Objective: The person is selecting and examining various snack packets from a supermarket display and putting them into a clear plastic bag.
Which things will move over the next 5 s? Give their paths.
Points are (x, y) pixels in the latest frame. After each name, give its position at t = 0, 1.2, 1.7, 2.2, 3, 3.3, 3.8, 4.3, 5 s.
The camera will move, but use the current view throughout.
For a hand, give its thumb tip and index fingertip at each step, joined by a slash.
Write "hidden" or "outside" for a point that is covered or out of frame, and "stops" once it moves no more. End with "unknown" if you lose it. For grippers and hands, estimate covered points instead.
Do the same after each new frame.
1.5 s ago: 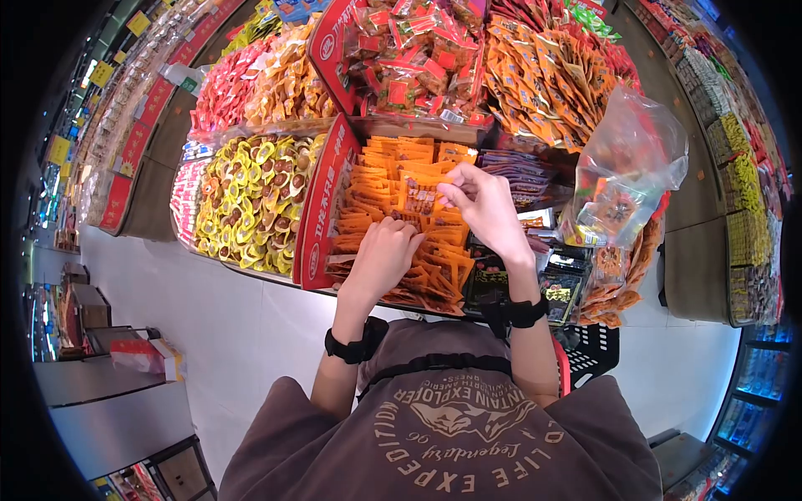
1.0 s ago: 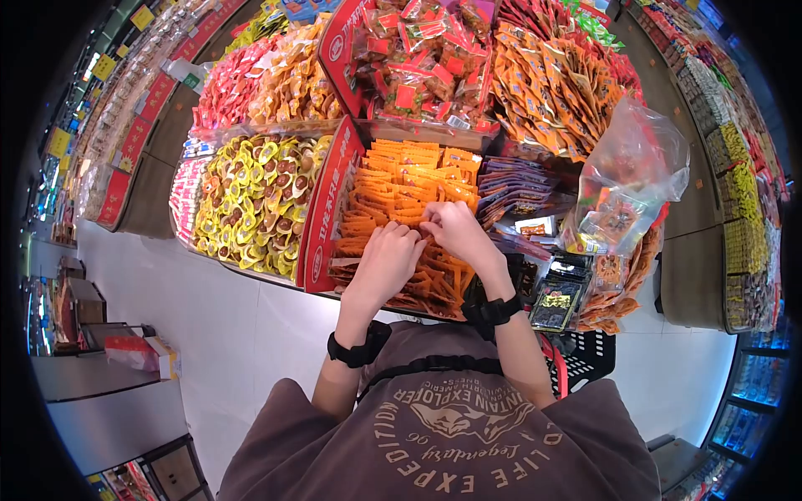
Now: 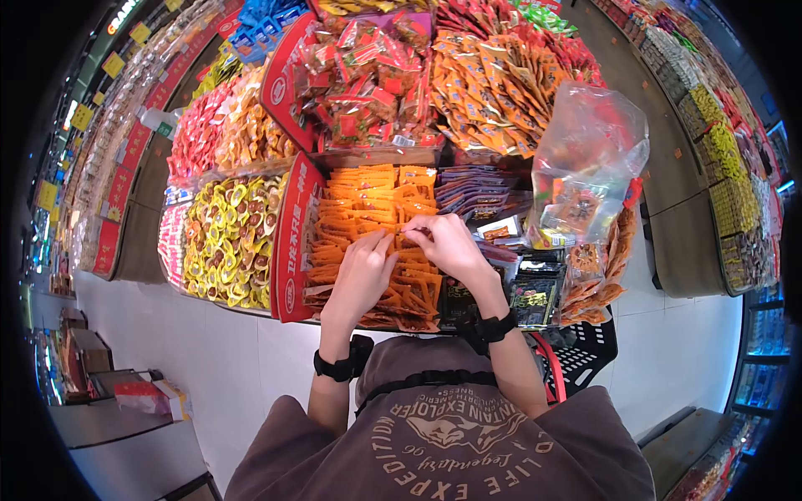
clear lotus root snack packet: hidden hidden (602, 127) (652, 104) (498, 231) (463, 251) (441, 256) (397, 277) (365, 255)
left hand: (394, 250)/(390, 232) (461, 261)/(452, 244) (466, 259)/(458, 242) (472, 254)/(465, 234) (482, 235)/(467, 210) (452, 242)/(449, 225) (393, 249)/(401, 235) (348, 270)/(356, 250) (335, 269)/(334, 269)
right hand: (415, 228)/(415, 222) (591, 150)/(587, 142) (610, 124)/(608, 121) (668, 93)/(670, 90) (535, 224)/(534, 192) (499, 256)/(499, 232) (484, 203)/(466, 219) (455, 223)/(426, 224) (406, 295)/(383, 279)

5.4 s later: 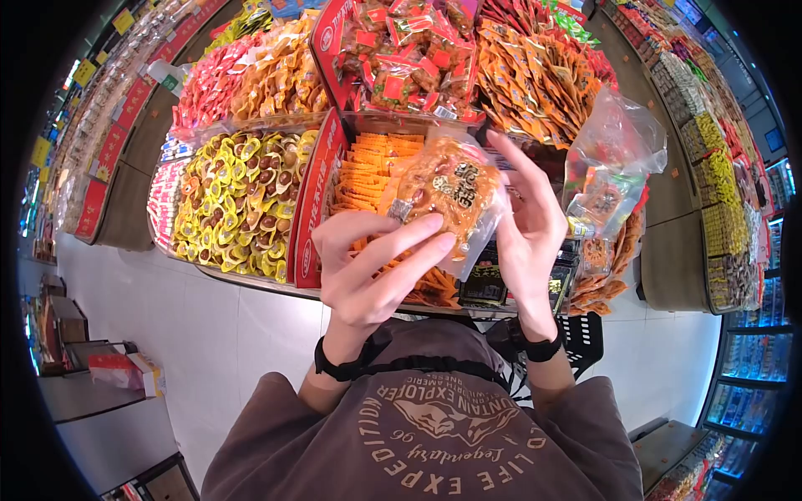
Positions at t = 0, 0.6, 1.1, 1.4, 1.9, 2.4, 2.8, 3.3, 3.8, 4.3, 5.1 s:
clear lotus root snack packet: (447, 198) (443, 196) (424, 204) (423, 209) (427, 213) (430, 216) (434, 217) (428, 206) (429, 208) (424, 187) (423, 204)
left hand: (428, 258)/(443, 231) (395, 228)/(408, 197) (409, 208)/(397, 179) (408, 216)/(391, 175) (412, 221)/(390, 175) (401, 228)/(395, 176) (386, 226)/(392, 175) (394, 222)/(392, 177) (399, 223)/(386, 180) (417, 231)/(387, 202) (393, 207)/(382, 153)
right hand: (484, 189)/(497, 139) (460, 188)/(478, 138) (444, 206)/(481, 128) (454, 199)/(446, 166) (455, 199)/(461, 147) (457, 198)/(465, 148) (482, 194)/(473, 149) (462, 204)/(466, 153) (465, 196)/(469, 149) (457, 198)/(457, 162) (452, 211)/(451, 165)

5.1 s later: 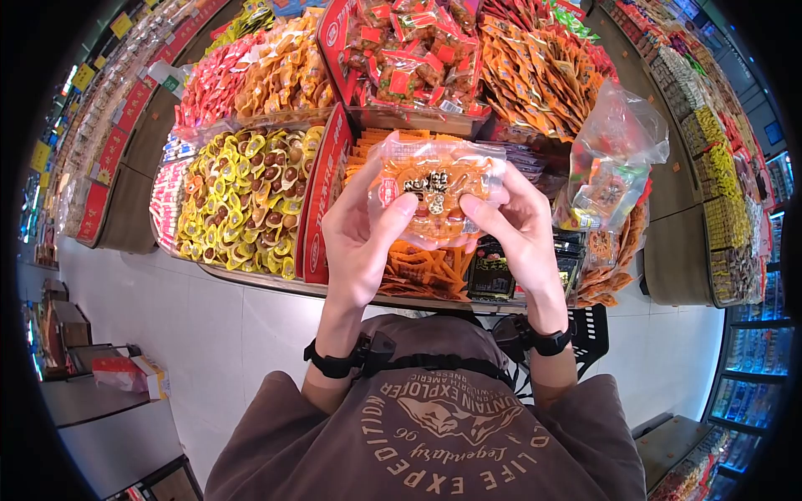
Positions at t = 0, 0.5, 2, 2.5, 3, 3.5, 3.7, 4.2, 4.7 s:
clear lotus root snack packet: (436, 192) (433, 195) (433, 198) (420, 190) (432, 199) (429, 225) (435, 214) (475, 190) (483, 175)
left hand: (407, 195)/(394, 142) (409, 201)/(387, 137) (401, 198)/(387, 142) (383, 189)/(386, 144) (377, 199)/(388, 157) (425, 213)/(404, 171) (427, 203)/(413, 174) (418, 195)/(426, 166) (422, 204)/(434, 157)
right hand: (465, 198)/(462, 154) (467, 203)/(461, 152) (465, 206)/(481, 137) (461, 197)/(487, 133) (431, 219)/(442, 166) (452, 214)/(449, 184) (460, 217)/(465, 178) (506, 194)/(504, 167) (525, 169)/(517, 146)

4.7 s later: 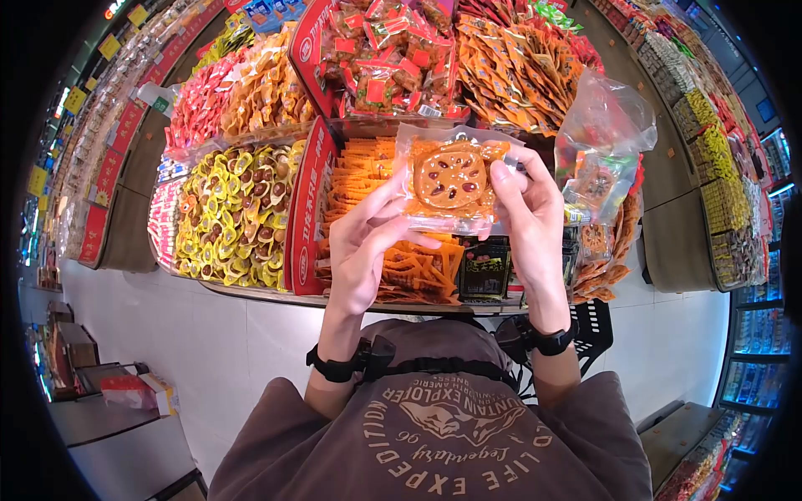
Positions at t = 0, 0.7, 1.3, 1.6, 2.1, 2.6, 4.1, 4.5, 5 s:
clear lotus root snack packet: (452, 179) (446, 182) (450, 188) (450, 190) (442, 191) (441, 193) (420, 202) (406, 188) (442, 230)
left hand: (392, 214)/(403, 166) (428, 231)/(409, 170) (434, 234)/(414, 173) (433, 236)/(415, 177) (434, 246)/(406, 172) (431, 249)/(402, 174) (364, 191)/(383, 174) (396, 203)/(386, 166) (425, 242)/(423, 195)
right hand: (496, 169)/(488, 147) (487, 166)/(482, 151) (491, 174)/(482, 159) (489, 176)/(483, 161) (480, 171)/(478, 148) (481, 172)/(476, 151) (469, 220)/(449, 208) (461, 219)/(430, 217) (452, 204)/(449, 191)

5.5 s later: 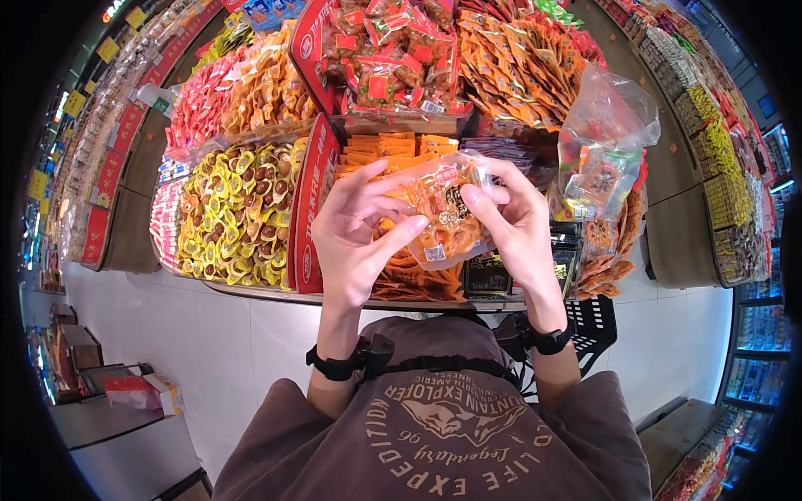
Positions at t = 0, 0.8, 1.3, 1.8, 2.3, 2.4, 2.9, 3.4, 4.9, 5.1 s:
clear lotus root snack packet: (445, 210) (456, 235) (437, 204) (451, 203) (496, 199) (506, 198) (539, 204) (560, 217) (586, 235) (621, 231)
left hand: (420, 221)/(383, 157) (434, 233)/(427, 194) (411, 204)/(394, 160) (426, 209)/(410, 164) (476, 205)/(456, 164) (487, 205)/(467, 163) (520, 209)/(501, 167) (542, 220)/(520, 178) (588, 239)/(579, 223) (592, 250)/(588, 236)
right hand: (467, 191)/(461, 161) (457, 204)/(454, 188) (467, 192)/(478, 143) (484, 196)/(491, 152) (533, 192)/(534, 156) (542, 191)/(542, 158) (566, 196)/(567, 164) (587, 204)/(582, 183) (609, 242)/(607, 221) (637, 222)/(637, 212)

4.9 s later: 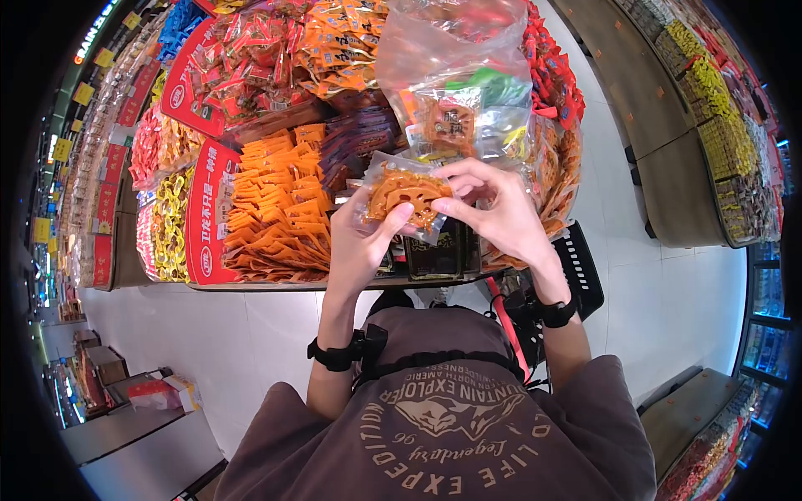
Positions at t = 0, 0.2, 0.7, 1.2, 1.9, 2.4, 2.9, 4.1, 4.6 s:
clear lotus root snack packet: (405, 198) (475, 182) (514, 192) (516, 193) (502, 207) (499, 210) (512, 217) hidden hidden
left hand: (406, 202)/(401, 185) (430, 215)/(432, 197) (486, 228)/(486, 212) (509, 249)/(513, 223) (510, 256)/(518, 220) (505, 250)/(509, 228) (491, 229)/(491, 209) (447, 228)/(446, 205) (370, 232)/(368, 210)
right hand: (442, 200)/(442, 173) (504, 167)/(503, 152) (541, 182)/(537, 170) (544, 182)/(531, 173) (510, 209)/(515, 205) (507, 219)/(502, 215) (523, 206)/(521, 200) (506, 46)/(493, 31) (446, 51)/(439, 49)

